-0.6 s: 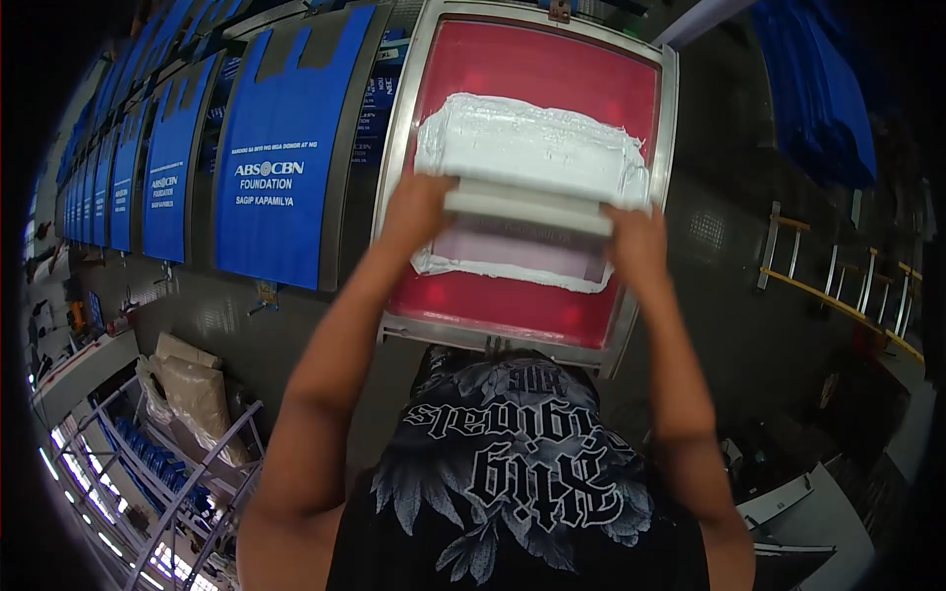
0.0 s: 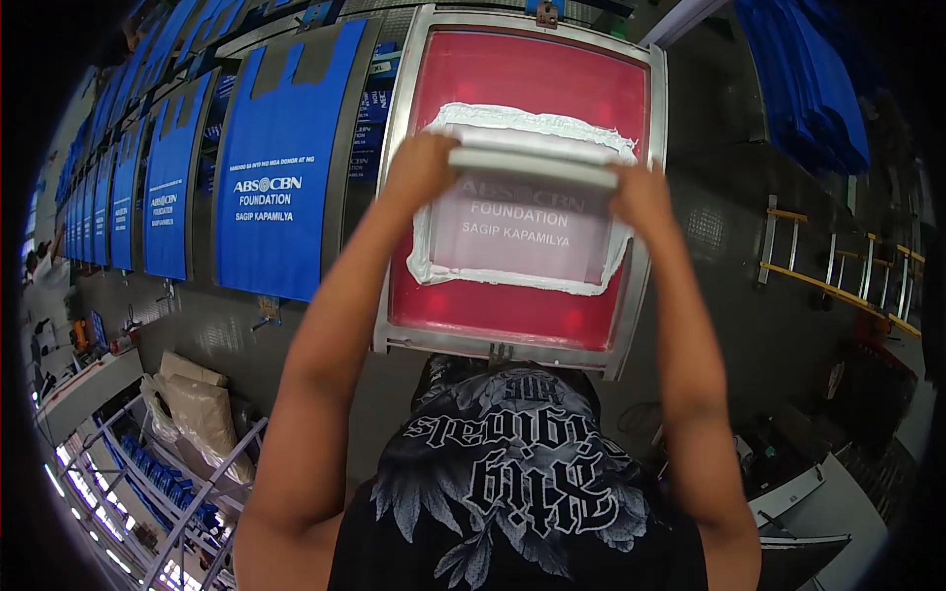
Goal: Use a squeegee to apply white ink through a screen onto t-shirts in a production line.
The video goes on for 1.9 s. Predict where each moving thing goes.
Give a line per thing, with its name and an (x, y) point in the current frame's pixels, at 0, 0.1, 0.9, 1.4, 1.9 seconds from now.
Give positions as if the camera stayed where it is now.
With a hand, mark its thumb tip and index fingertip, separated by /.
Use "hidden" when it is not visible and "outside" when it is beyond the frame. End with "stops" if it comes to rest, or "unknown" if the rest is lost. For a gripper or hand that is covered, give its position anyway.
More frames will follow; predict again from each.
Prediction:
metal-handled squeegee: (532, 164) (535, 135) (522, 95) (503, 96) (503, 305)
left hand: (452, 170)/(455, 148) (468, 139)/(460, 118) (446, 119)/(414, 79) (503, 369)/(501, 384) (512, 371)/(506, 390)
right hand: (619, 193)/(607, 167) (623, 172)/(610, 148) (626, 134)/(614, 111) (586, 114)/(564, 95) (570, 325)/(550, 301)

